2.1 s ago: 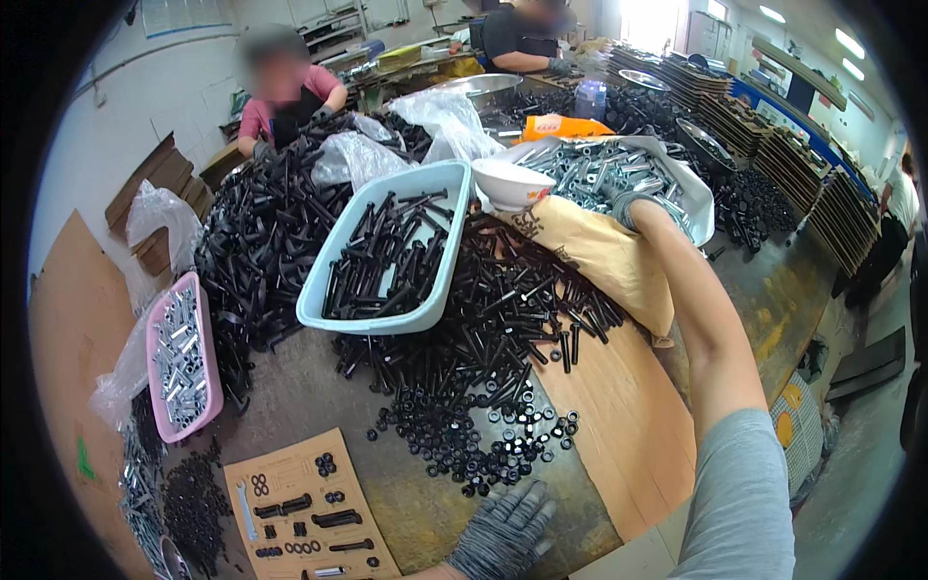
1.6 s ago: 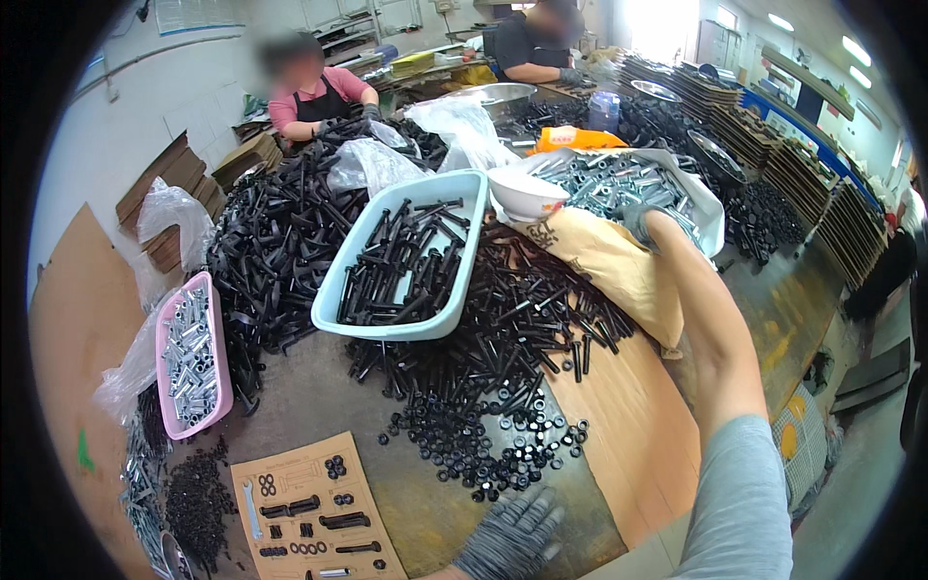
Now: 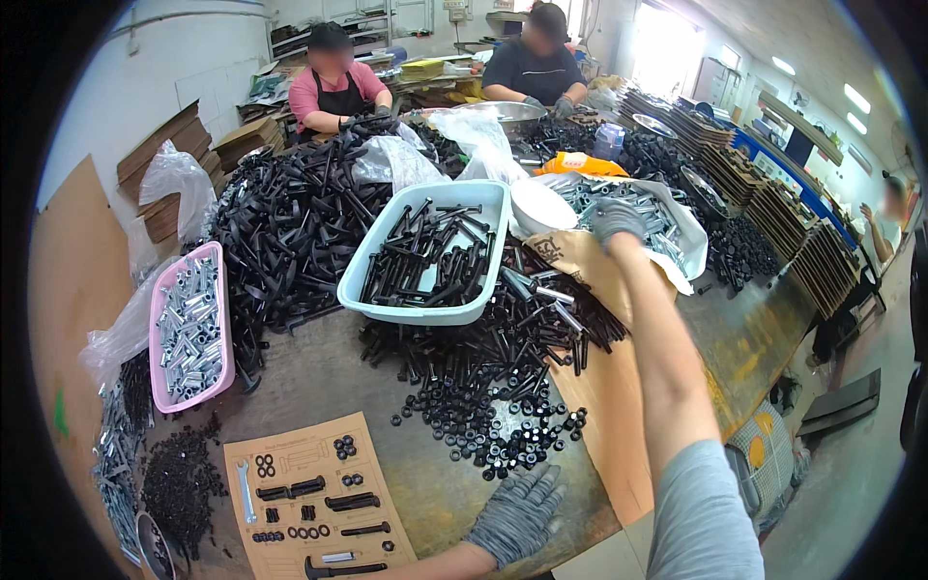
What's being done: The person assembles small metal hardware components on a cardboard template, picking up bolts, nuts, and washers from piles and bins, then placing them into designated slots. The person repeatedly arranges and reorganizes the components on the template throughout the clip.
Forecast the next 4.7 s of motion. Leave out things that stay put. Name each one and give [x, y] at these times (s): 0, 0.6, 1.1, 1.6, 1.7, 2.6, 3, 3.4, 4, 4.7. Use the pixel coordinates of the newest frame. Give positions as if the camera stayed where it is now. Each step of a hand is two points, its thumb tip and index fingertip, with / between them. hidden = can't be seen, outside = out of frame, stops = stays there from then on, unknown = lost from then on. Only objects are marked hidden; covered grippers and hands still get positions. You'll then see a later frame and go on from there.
handful of silver sleeves: [609, 212] [610, 228] [622, 207] [519, 260] [530, 259] hidden hidden hidden hidden hidden
left hand: [558, 519]/[559, 487] [556, 522]/[553, 492] [557, 522]/[554, 491] [555, 517]/[556, 483] [564, 515]/[565, 480] outside outside/[234, 579] [208, 578]/[216, 567] outside/[332, 579] outside
right hand: [590, 213]/[600, 208] [588, 252]/[596, 217] [597, 222]/[601, 206] [512, 267]/[518, 249] [526, 270]/[535, 253] [488, 256]/[489, 245] [486, 251]/[492, 238] [492, 253]/[494, 241] outside/[416, 576] outside/[412, 577]

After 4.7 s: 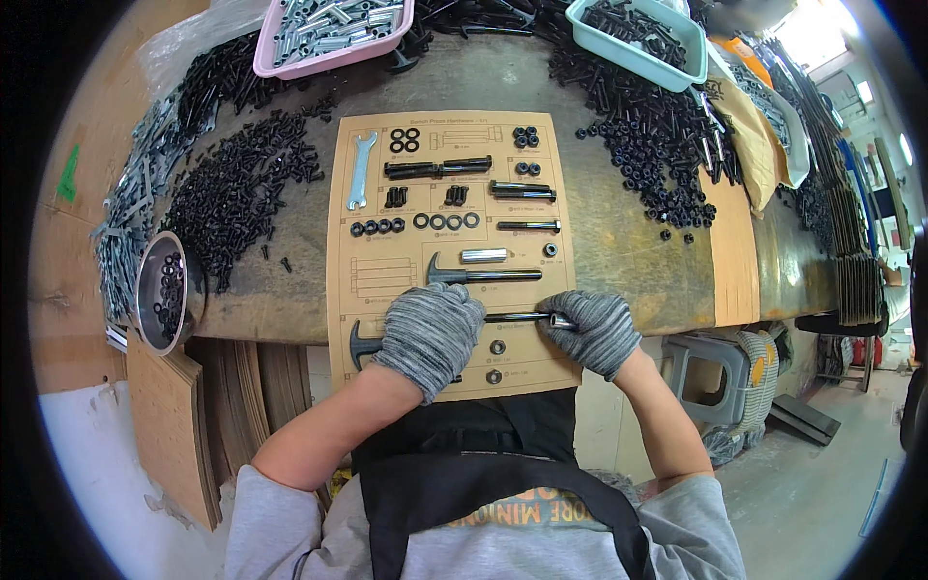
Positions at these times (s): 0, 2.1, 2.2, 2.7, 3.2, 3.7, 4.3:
cardboard template with hardware: [452, 249] [460, 256] [464, 261] [601, 270] [740, 285] [750, 297] [744, 282]
long silver sleeve: [561, 322] [777, 263] stops
long black bolt: [516, 316] [783, 331] stops
left hand: [475, 323]/[467, 316] [353, 372]/[359, 343] [359, 379]/[352, 343] [436, 344]/[432, 293] [668, 262]/[663, 241] [708, 255]/[710, 246] [707, 234]/[707, 219]
right hand: [547, 323]/[549, 308] [561, 152]/[556, 146] [581, 169]/[577, 161] [704, 225]/[697, 215] [786, 324]/[785, 317] [783, 350]/[785, 343] [778, 341]/[779, 335]

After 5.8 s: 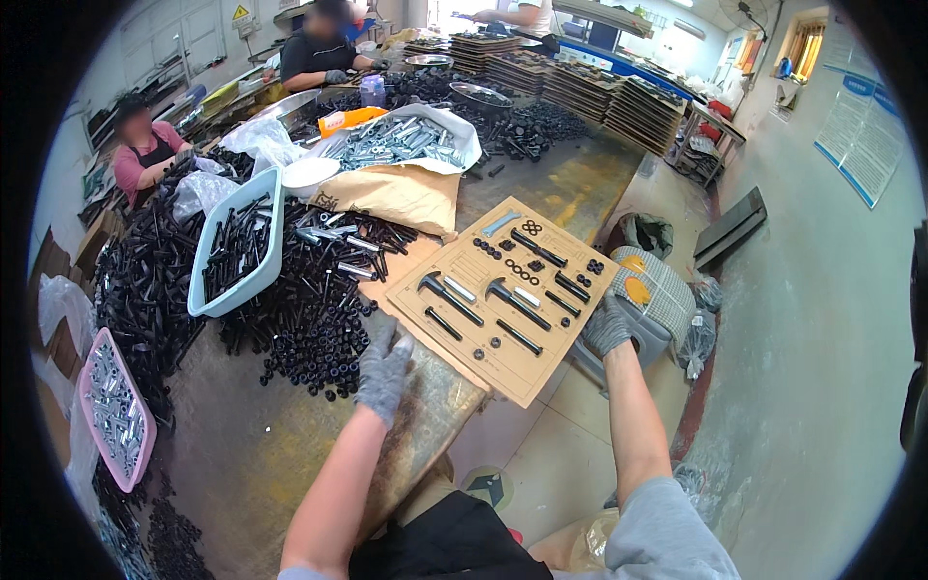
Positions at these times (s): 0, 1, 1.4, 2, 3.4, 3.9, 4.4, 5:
stack of blank cardboard templates: hidden hidden hidden hidden [274, 425] [269, 456] [292, 448] [309, 498]
right hand: [600, 285]/[580, 283] outside outside outside [272, 404]/[265, 385] [268, 479]/[290, 435] [302, 471]/[320, 439] [292, 451]/[314, 424]

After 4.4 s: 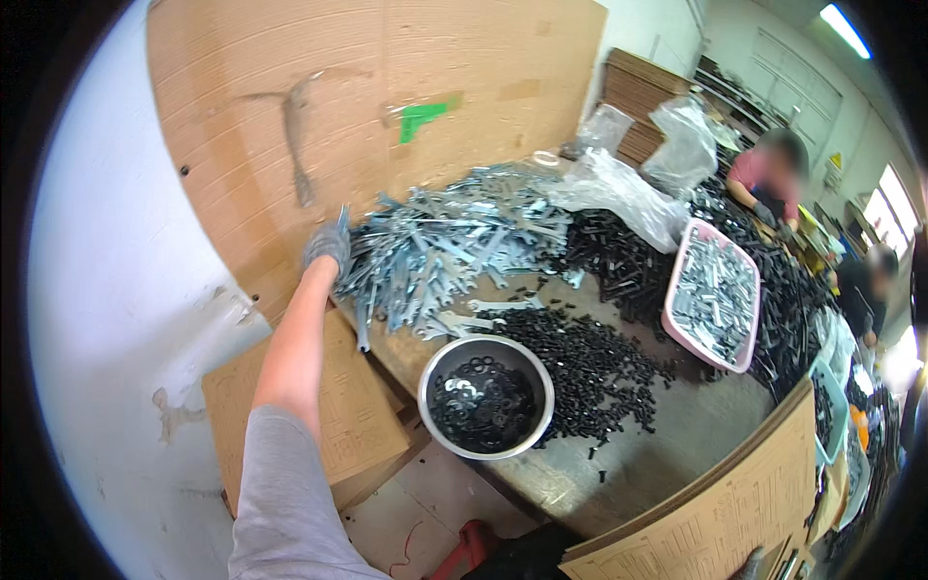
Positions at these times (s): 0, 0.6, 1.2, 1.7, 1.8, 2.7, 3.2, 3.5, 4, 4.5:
stack of blank cardboard templates: [725, 510] [655, 514] [658, 511] [665, 518] stops
black hex bolt: hidden hidden hidden hidden hidden [706, 501] [717, 497] [714, 493] [725, 491] [696, 470]
black hex bolt: hidden hidden hidden hidden hidden [758, 514] [767, 516] [767, 516] [748, 527] [720, 459]
left hand: [345, 217]/[336, 228] [653, 429]/[656, 383] [644, 494]/[667, 453] [685, 558]/[703, 530] [686, 557]/[704, 530] [673, 494]/[677, 482] [694, 512]/[696, 498] [691, 514]/[695, 495] [704, 513]/[704, 509] [680, 464]/[685, 449]
right hand: [757, 546]/[745, 536] [727, 514]/[728, 515] [763, 515]/[767, 508] [789, 503]/[794, 473] [787, 500]/[794, 474] [699, 511]/[702, 496] [713, 502]/[715, 495] [715, 501]/[717, 494] [722, 501]/[725, 496] [696, 477]/[698, 473]

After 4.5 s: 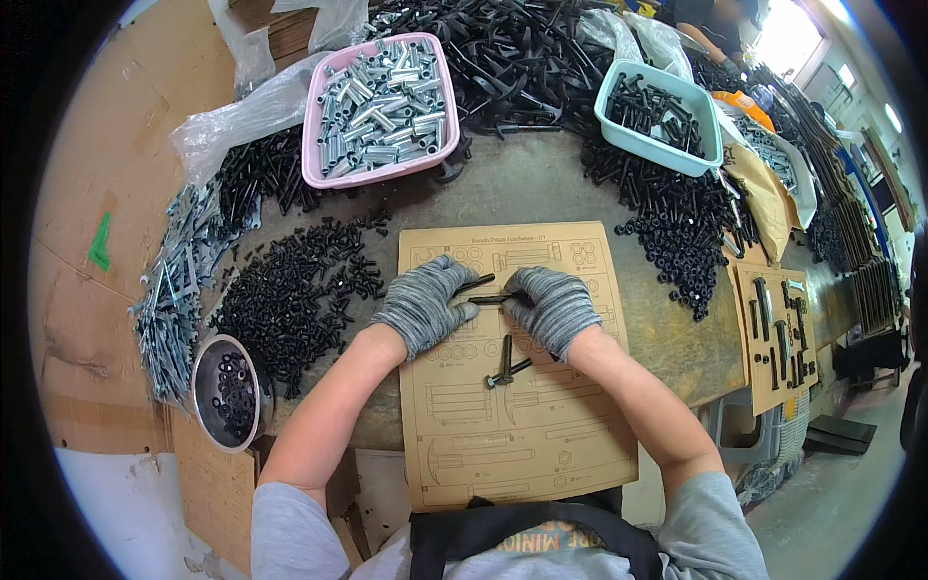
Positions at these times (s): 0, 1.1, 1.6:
black hex bolt: [506, 358] [506, 358] [528, 324]
left hand: [470, 302]/[469, 278] [492, 382]/[475, 371] [494, 370]/[480, 360]
right hand: [509, 300]/[514, 292] [618, 279]/[622, 268] [540, 315]/[547, 297]

